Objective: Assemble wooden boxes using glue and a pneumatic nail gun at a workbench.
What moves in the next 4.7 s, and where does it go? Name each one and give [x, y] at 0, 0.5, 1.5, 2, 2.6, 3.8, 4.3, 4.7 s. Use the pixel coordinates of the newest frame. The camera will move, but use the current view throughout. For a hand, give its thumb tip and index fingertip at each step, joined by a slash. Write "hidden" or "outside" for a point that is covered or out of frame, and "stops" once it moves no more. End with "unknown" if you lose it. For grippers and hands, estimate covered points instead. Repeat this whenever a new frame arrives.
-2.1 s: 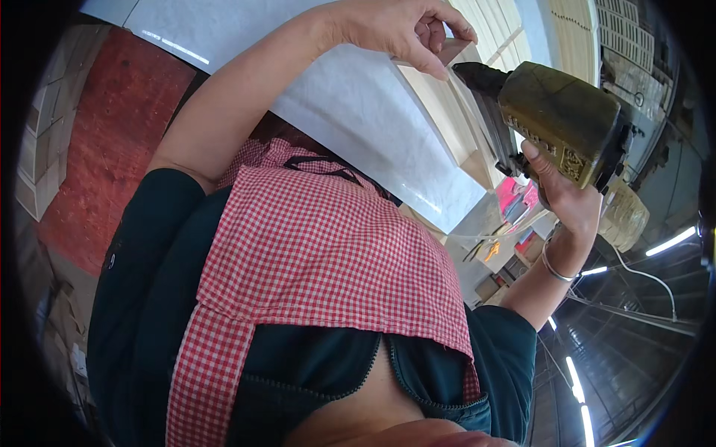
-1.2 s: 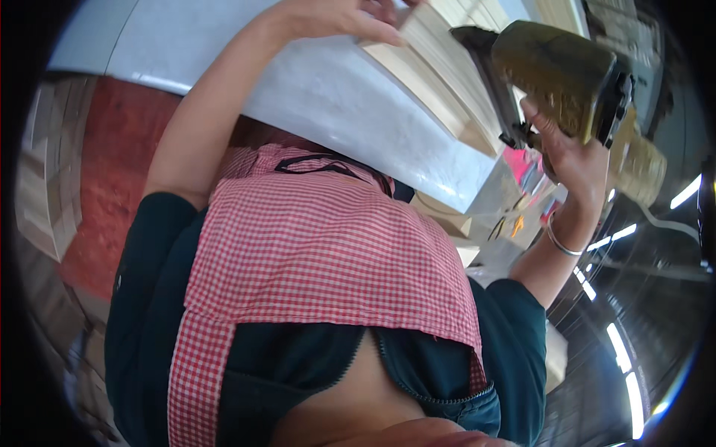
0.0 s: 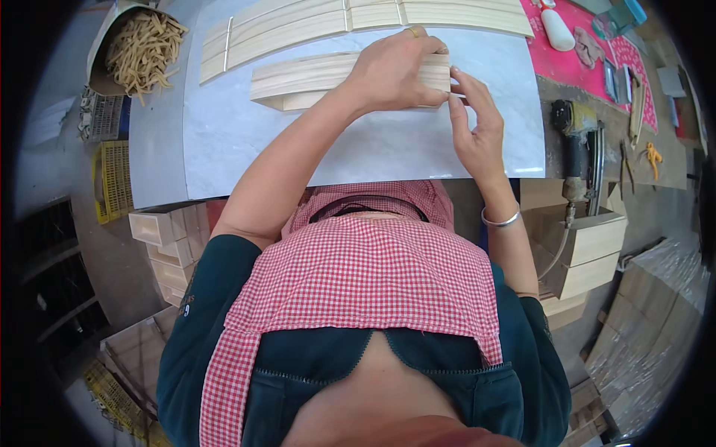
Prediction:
rectangular wooden box frame: [347, 82] [347, 79] [348, 76] [348, 78] [357, 78] [315, 116] [335, 133] [326, 133]
left hand: [438, 93]/[435, 51] [428, 92]/[429, 53] [426, 94]/[429, 55] [428, 93]/[434, 54] [410, 116]/[431, 81] [318, 199]/[340, 183] [317, 160]/[277, 120] [325, 147]/[301, 104]
right hand: [449, 102]/[454, 72] [432, 115]/[443, 79] [440, 73]/[428, 56] [436, 80]/[428, 60] [429, 115]/[429, 87] [339, 122]/[297, 118] [364, 144]/[346, 104] [355, 144]/[319, 96]

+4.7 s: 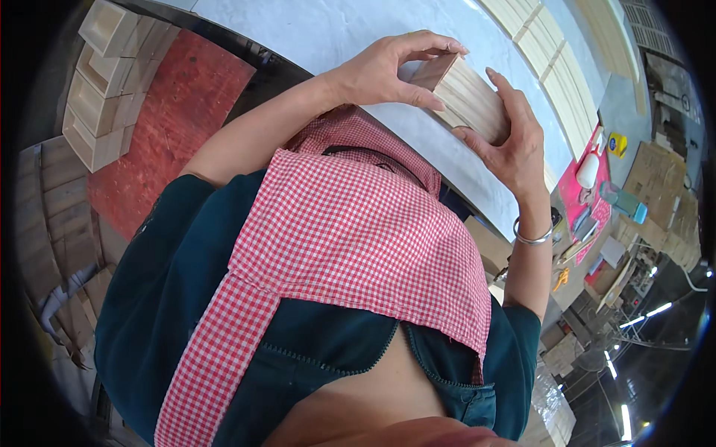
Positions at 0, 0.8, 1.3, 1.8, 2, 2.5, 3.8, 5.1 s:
pneumatic nail gun: [536, 234] [536, 234] hidden hidden hidden [545, 230] [562, 164] [684, 239]
rectangular wooden box frame: [487, 121] [478, 123] [475, 120] [473, 119] [474, 121] [483, 132] [465, 128] [541, 33]
left hand: [440, 108]/[464, 57] [434, 103]/[468, 60] [432, 106]/[470, 67] [429, 105]/[470, 68] [441, 104]/[468, 73] [435, 102]/[466, 64] [450, 106]/[478, 71] [610, 99]/[618, 70]
right hand: [458, 129]/[487, 75] [455, 121]/[454, 65] [453, 127]/[450, 73] [451, 129]/[448, 75] [450, 132]/[451, 77] [540, 234]/[554, 239] [538, 214]/[565, 183] [645, 253]/[666, 246]

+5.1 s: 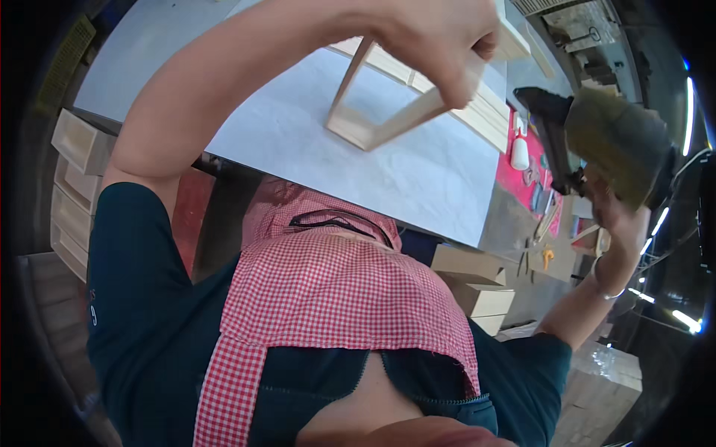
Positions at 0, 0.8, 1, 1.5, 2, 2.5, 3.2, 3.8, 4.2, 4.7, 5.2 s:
pneumatic nail gun: [604, 145] [579, 119] [577, 116] [592, 117] [588, 112] [586, 101] [570, 108] [514, 91] [429, 109] [381, 111] [364, 116]
rectangular wooden box frame: [403, 84] [408, 93] [404, 90] [405, 87] [405, 87] [402, 85] [375, 69] [218, 123] [240, 122] [256, 130] [271, 129]
left hand: [463, 100]/[470, 72] [455, 94]/[460, 61] [476, 92]/[478, 44] [477, 83]/[477, 33] [476, 85]/[483, 27] [470, 86]/[484, 30] [357, 67]/[385, 6] [273, 149]/[233, 127] [302, 158]/[291, 115] [313, 134]/[275, 92] [320, 149]/[283, 112]
right hand: [581, 181]/[597, 162] [554, 136]/[568, 100] [552, 135]/[562, 98] [569, 128]/[570, 104] [565, 114]/[561, 98] [563, 106]/[559, 89] [559, 129]/[569, 120] [521, 120]/[529, 98] [452, 137]/[455, 100] [410, 141]/[408, 99] [397, 143]/[394, 100]

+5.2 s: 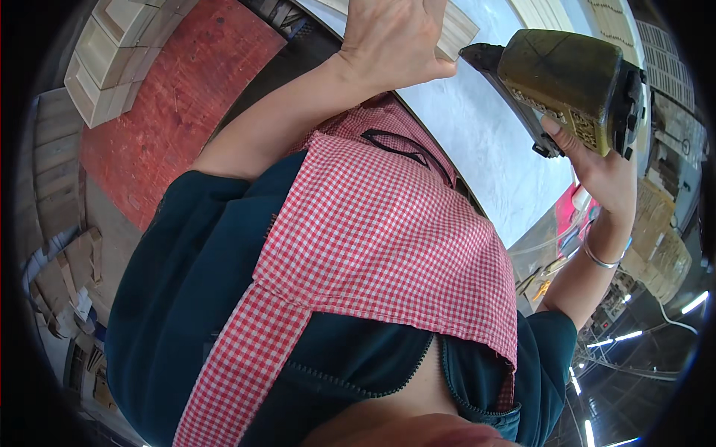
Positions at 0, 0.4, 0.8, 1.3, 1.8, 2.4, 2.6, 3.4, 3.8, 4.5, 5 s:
pneumatic nail gun: [559, 93] [554, 91] [553, 101] [580, 227] [544, 245] hidden hidden [541, 252] stops
rectangular wooden box frame: [403, 20] [405, 21] [403, 19] [371, 1] [469, 62] [510, 76] stops
white glue bottle with red nozzle: [580, 197] [580, 197] [580, 197] [580, 197] [580, 197] [584, 192] [604, 199] [520, 91] [512, 82] [536, 57] [562, 112]
left hand: [444, 73]/[422, 11] [446, 72]/[430, 6] [454, 57]/outside outside [505, 69]/[503, 63] [455, 117]/[476, 115] [474, 107]/[492, 102] [475, 137]/[500, 119] [474, 139]/[491, 121] stops
right hand: [541, 130]/[567, 91] [536, 132]/[563, 90] [530, 135]/[561, 101] [555, 237]/[568, 232] [538, 245]/[545, 246] [574, 180]/[579, 193] [600, 190]/[598, 204] [531, 98]/[552, 91] [508, 90]/[546, 81] [527, 56]/[564, 58] [552, 109]/[582, 117]

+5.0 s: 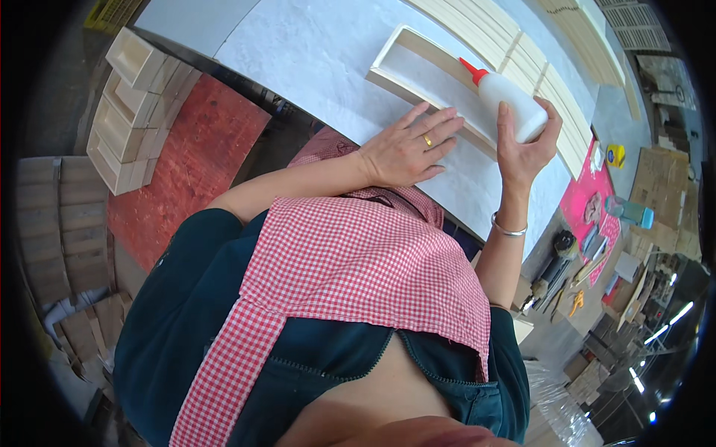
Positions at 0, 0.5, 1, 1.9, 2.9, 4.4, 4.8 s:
white glue bottle with red nozzle: [509, 103] [549, 158] [549, 189] [443, 117] [516, 193] [589, 190] [589, 190]
left hand: [440, 166]/[453, 141] [437, 165]/[447, 141] [437, 162]/[447, 140] [433, 168]/[442, 149] [435, 165]/[437, 148] [408, 151]/[427, 138] [405, 152]/[422, 137]
right hand: [502, 105]/[536, 99] [545, 159]/[573, 162] [544, 188]/[571, 192] [434, 124]/[477, 107] [513, 195]/[543, 197] [573, 298]/[568, 304] [510, 316]/[494, 329]

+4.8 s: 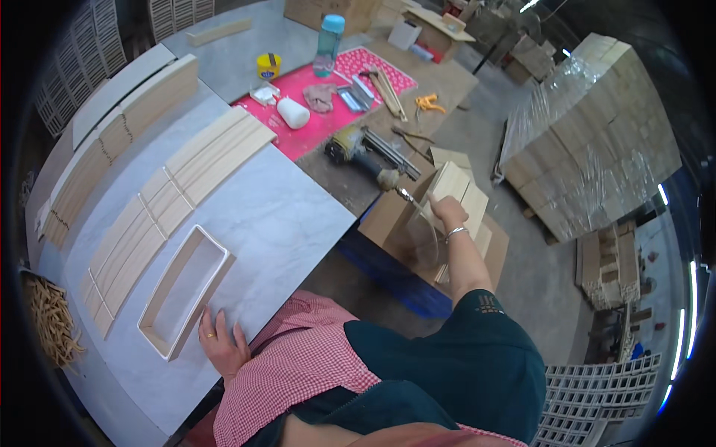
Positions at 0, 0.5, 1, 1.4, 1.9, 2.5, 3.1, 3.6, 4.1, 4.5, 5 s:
rectangular wooden box frame: [186, 293] [186, 293] [186, 293] [186, 293] [192, 301] [189, 304] [193, 299] [199, 309] stops
flat wooden panel: [447, 190] [468, 166] [201, 293] [175, 287] [174, 300] [174, 300] [178, 290] [187, 299] stops
left hand: [236, 328]/[223, 315] [238, 324]/[225, 311] [180, 330]/[182, 317] [180, 356]/[173, 348] [172, 351]/[165, 348] [172, 355]/[168, 354] [171, 356]/[166, 355] [173, 364]/[170, 366] [225, 299]/[201, 297] [234, 290]/[209, 284] [233, 289]/[210, 282]
right hand: [431, 194]/[446, 208] [448, 178]/[464, 187] [280, 285]/[231, 254] [222, 257]/[175, 242] [216, 258]/[176, 245] [219, 260]/[179, 247] [242, 239]/[237, 235] [250, 252]/[247, 252] [221, 236]/[218, 232] stops

